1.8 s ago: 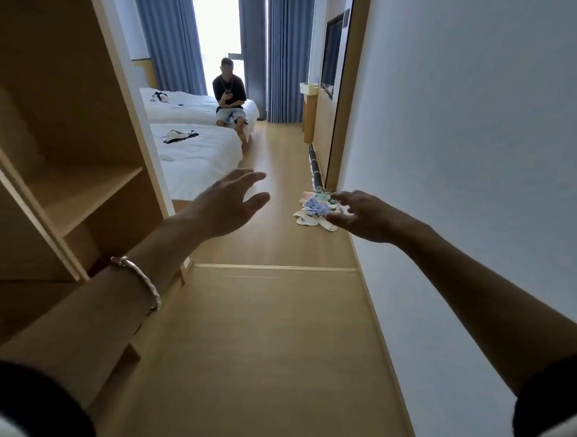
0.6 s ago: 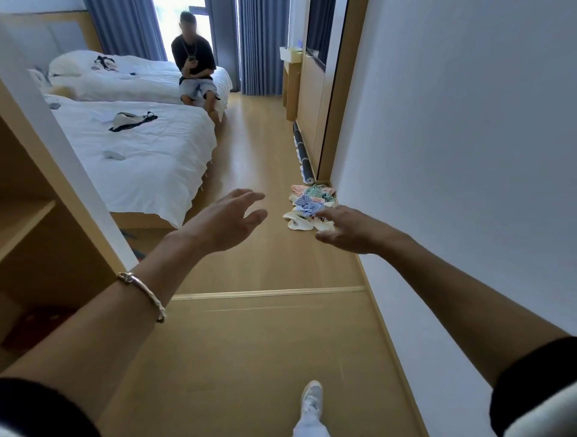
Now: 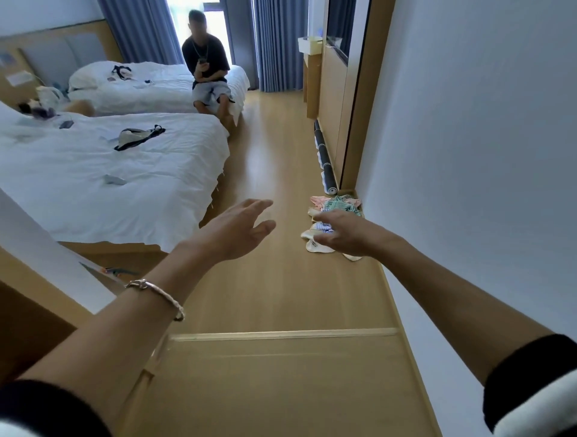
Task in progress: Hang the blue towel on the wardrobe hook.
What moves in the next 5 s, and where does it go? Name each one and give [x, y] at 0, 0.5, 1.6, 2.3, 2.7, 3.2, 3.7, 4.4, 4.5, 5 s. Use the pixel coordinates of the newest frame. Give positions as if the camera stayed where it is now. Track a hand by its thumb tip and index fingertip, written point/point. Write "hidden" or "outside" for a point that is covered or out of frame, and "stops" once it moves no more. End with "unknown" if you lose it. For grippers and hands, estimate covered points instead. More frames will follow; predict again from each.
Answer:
blue and white zigzag towel: [329, 226] [329, 226] [329, 226] [329, 226] [329, 226] [326, 227] [333, 182] [340, 58] [334, 53] [310, 56]
left hand: [275, 219]/[273, 197] [310, 161]/[310, 148] [334, 117]/[333, 115] [325, 173]/[325, 173] [320, 209]/[321, 210] [315, 221]/[316, 221] [328, 174]/[330, 172] [333, 37]/[330, 40] [324, 30]/[323, 31] [307, 42]/[300, 47]
right hand: [312, 234]/[311, 214] [336, 184]/[336, 173] [346, 132]/[347, 132] [340, 183]/[340, 187] [331, 217]/[330, 220] [329, 229]/[329, 230] [335, 178]/[333, 179] [331, 29]/[332, 30] [325, 26]/[328, 25] [320, 38]/[322, 40]

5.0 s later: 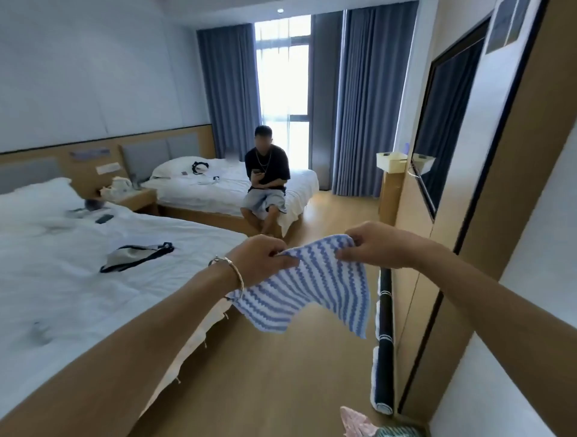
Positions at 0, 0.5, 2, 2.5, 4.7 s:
blue and white zigzag towel: [307, 281] outside hidden hidden hidden
left hand: [298, 258]/[276, 266] [92, 329]/[49, 370] unknown
right hand: [333, 255]/[340, 258] [70, 356]/[63, 341] unknown

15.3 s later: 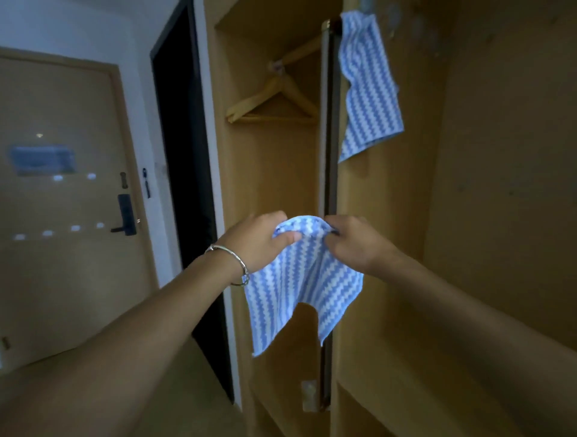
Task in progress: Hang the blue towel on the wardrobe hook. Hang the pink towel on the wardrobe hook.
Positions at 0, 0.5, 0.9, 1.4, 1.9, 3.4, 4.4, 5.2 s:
blue and white zigzag towel: [302, 275] [402, 168] [405, 143] [407, 99] [384, 108] [397, 115] hidden hidden
left hand: [301, 230]/[278, 237] [427, 83]/[403, 82] [426, 49]/[415, 43] [411, 16]/[399, 13] [388, 16]/[390, 9] [384, 190]/[379, 166] [126, 382]/[103, 320] unknown
right hand: [330, 233]/[331, 241] [437, 115]/[425, 118] [429, 59]/[425, 71] [419, 34]/[423, 31] [398, 25]/[389, 25] [390, 175]/[391, 162] [172, 339]/[157, 306] unknown

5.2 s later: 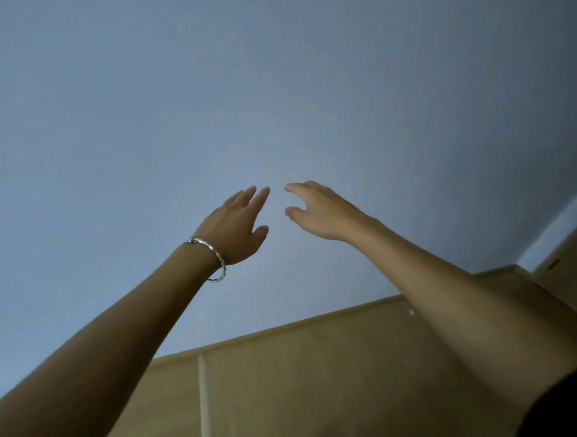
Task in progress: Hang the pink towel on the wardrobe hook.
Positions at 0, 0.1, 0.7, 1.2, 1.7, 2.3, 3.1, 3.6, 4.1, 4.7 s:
left hand: [267, 222]/[265, 180] [227, 230]/[223, 189] [231, 270]/[223, 248] [139, 293]/[123, 273] outside outside outside outside outside outside
right hand: [287, 204]/[285, 180] [250, 213]/[247, 192] [237, 261]/[230, 253] [140, 287]/[126, 278] outside outside outside outside outside outside

